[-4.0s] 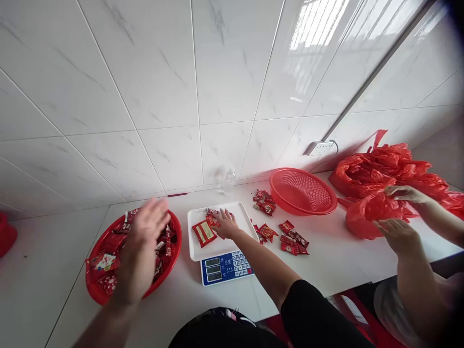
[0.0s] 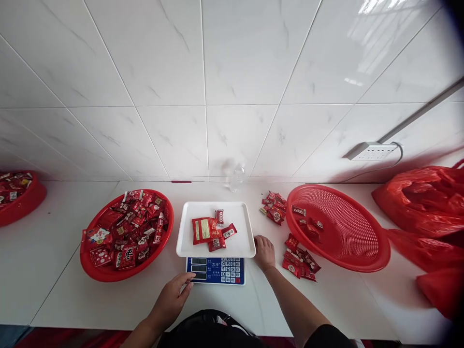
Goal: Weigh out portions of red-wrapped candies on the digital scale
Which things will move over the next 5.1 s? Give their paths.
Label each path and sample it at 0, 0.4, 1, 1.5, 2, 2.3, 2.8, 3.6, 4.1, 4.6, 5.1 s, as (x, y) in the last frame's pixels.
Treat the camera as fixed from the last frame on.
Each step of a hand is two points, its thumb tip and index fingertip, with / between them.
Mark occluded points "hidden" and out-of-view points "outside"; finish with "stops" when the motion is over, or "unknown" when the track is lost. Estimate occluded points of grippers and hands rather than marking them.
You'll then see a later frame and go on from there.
red plastic colander basket: (337, 226) (337, 226) (350, 238) (378, 252) (364, 246) stops
large red and yellow snack packet: (202, 229) (202, 229) (202, 229) (202, 229) (202, 229) (202, 229) (202, 229) (202, 229) (208, 227) (214, 232) (214, 232)
small red candy packet: (267, 246) (271, 243) (307, 244) hidden hidden hidden hidden hidden hidden hidden hidden
long dark red snack packet: hidden hidden hidden hidden hidden hidden (158, 229) (139, 230) (164, 240) (182, 267) (188, 277)
left hand: (192, 283)/(198, 275) (197, 288)/(202, 278) (196, 297)/(202, 286) (196, 303)/(202, 292) (180, 301)/(187, 291) (155, 264)/(158, 253) (157, 241)/(154, 231) (134, 240)/(137, 234) (160, 251)/(164, 245) (177, 274)/(184, 267) (179, 265)/(185, 267)
right hand: (254, 245)/(252, 237) (276, 244)/(274, 241) (305, 240)/(306, 231) (335, 260)/(333, 251) (276, 256)/(279, 246) (266, 254)/(272, 243) (222, 259)/(225, 245) (215, 245)/(217, 233) (200, 242)/(199, 228) (191, 255)/(195, 245) (192, 281)/(199, 282)

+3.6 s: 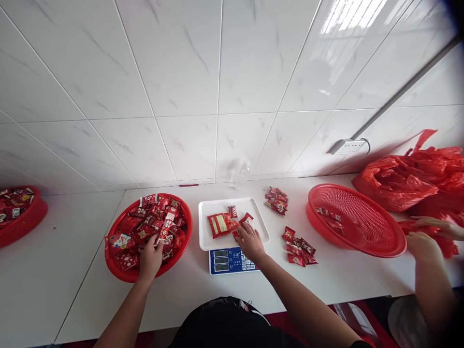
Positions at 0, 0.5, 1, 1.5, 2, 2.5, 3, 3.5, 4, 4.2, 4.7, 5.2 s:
large red and yellow snack packet: (219, 224) (226, 221) (238, 222) (238, 222) (238, 222) (238, 222) (238, 222) (238, 222) (238, 222) (238, 222) (240, 220) hidden
bright red candy packet: (238, 233) (242, 234) (247, 235) stops
long dark red snack packet: (164, 230) (192, 235) (214, 256) (221, 263) (225, 251) (228, 254) (227, 252) (230, 250) (226, 248) (214, 261) (200, 271) (203, 268)
small dark red candy: hidden hidden hidden hidden hidden hidden (158, 226) (194, 221) (210, 224) stops
left hand: (162, 240)/(161, 235) (192, 245)/(191, 241) (212, 262)/(213, 257) (211, 254)/(214, 257) (181, 241)/(179, 233) (175, 243)/(176, 236) (162, 226)/(164, 222) (200, 217)/(198, 219) (210, 230)/(210, 231) (209, 247)/(212, 246) (194, 255)/(195, 251) (199, 252)/(199, 250)
right hand: (236, 236)/(234, 226) (221, 235)/(217, 223) (221, 243)/(220, 237) (227, 265)/(230, 267) (230, 252)/(232, 256) (233, 253)/(234, 258) (233, 251)/(234, 257) (236, 250)/(236, 255) (233, 253)/(232, 257) (226, 254)/(224, 255) (236, 230)/(237, 217) (226, 220)/(227, 210)

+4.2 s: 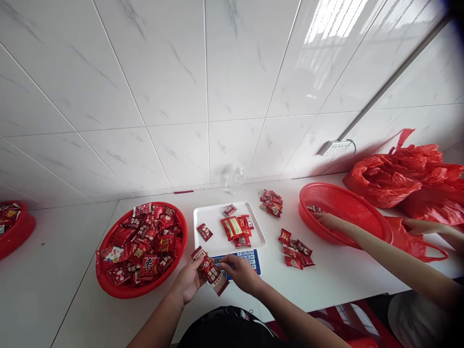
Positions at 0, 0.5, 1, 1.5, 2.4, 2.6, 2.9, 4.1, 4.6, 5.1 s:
large red and yellow snack packet: (232, 228) (235, 225) hidden hidden (246, 226) (246, 226) (246, 226) (276, 219) (270, 240) (271, 243)
small red and white candy: (229, 211) (229, 211) (231, 210) (234, 220) (230, 218) stops
bright red candy packet: (242, 242) (242, 242) (242, 242) (242, 242) (242, 242) (242, 242) (242, 242) (242, 242) (242, 242) (249, 234)
long dark red snack packet: (210, 271) (195, 281) (198, 279) (201, 281) (210, 268) (214, 265) (219, 241) (215, 230) stops
left hand: (204, 255)/(207, 254) (189, 265)/(191, 260) (194, 261)/(194, 259) (198, 263)/(200, 261) (208, 260)/(207, 252) (214, 255)/(211, 250) (204, 255)/(201, 251) (198, 265)/(197, 267) stops
right hand: (221, 262)/(220, 263) (232, 236)/(233, 223) (222, 226)/(223, 216) (234, 233)/(230, 222) (227, 252)/(224, 241) (217, 272)/(214, 274) (222, 247)/(219, 248) (270, 216)/(272, 215) (266, 232)/(270, 225) (242, 227)/(242, 222)

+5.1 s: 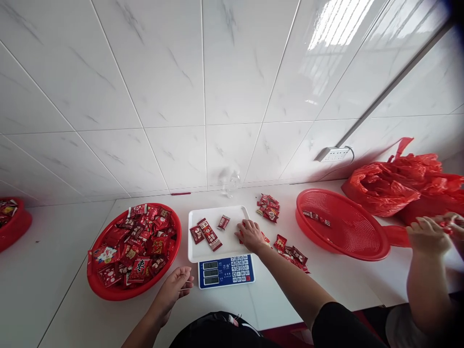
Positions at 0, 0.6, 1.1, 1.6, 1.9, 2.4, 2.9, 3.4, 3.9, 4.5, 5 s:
red candy with white label: (245, 224) (245, 227) (258, 231) stops
bright red candy packet: (248, 237) (249, 232) (256, 237) (261, 240) stops
long dark red snack packet: (210, 234) (210, 234) (210, 234) (210, 234) (210, 234) (210, 234) (226, 231) (229, 234) stops
dark red candy with white lettering: hidden hidden hidden hidden hidden hidden hidden hidden (154, 241) (196, 233) (207, 234)
red patterned candy packet: hidden hidden hidden hidden hidden hidden hidden hidden hidden (191, 250) (209, 242)
left hand: (190, 270)/(192, 272) (190, 272)/(192, 274) (188, 270)/(190, 273) (195, 271)/(196, 273) (187, 277)/(188, 278) (162, 258)/(162, 247) (156, 264)/(153, 245) (154, 266)/(155, 243) (159, 246)/(161, 239) (196, 233)/(198, 239) (203, 225)/(207, 227)
right hand: (236, 232)/(237, 226) (243, 217)/(247, 224) (257, 228)/(257, 231) (224, 232)/(218, 223) (244, 224)/(240, 218) (222, 242)/(219, 230) (219, 248)/(217, 235) (230, 279)/(227, 268) (223, 276)/(219, 267) (227, 281)/(224, 272) (224, 285)/(220, 274)

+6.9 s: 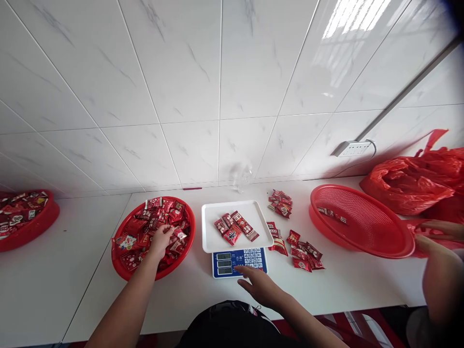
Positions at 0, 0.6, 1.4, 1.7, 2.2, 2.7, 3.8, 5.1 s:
small crimson candy packet: hidden (229, 242) (226, 241) (239, 230) (229, 212) stops
small orange-red candy: (168, 230) (213, 225) (205, 278) (216, 272) (225, 278) (222, 275) (166, 251) hidden
left hand: (175, 227)/(173, 228) (216, 221)/(211, 221) (204, 271)/(200, 270) (217, 264)/(215, 263) (228, 272)/(226, 271) (227, 275)/(222, 272) (169, 252)/(169, 247) (177, 242)/(173, 246)
right hand: (239, 280)/(233, 268) (242, 280)/(236, 268) (228, 246)/(222, 244) (235, 234)/(232, 226) (227, 277)/(223, 276) (228, 263)/(225, 255) (240, 285)/(233, 269) (240, 287)/(234, 272)

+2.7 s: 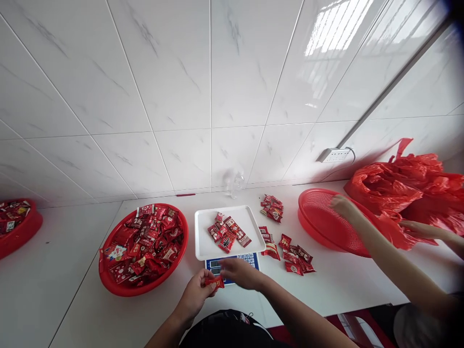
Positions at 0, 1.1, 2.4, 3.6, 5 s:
small orange-red candy: (215, 282) (158, 260) hidden hidden hidden
red candy with cream end: hidden hidden (166, 251) (208, 272) (201, 270)
left hand: (220, 282)/(215, 280) (161, 261)/(161, 256) (170, 251)/(165, 255) (212, 269)/(214, 269) (204, 264)/(206, 264)
right hand: (220, 270)/(218, 262) (233, 292)/(226, 276) (233, 294)/(227, 279) (219, 273)/(219, 280) (231, 237)/(229, 225)

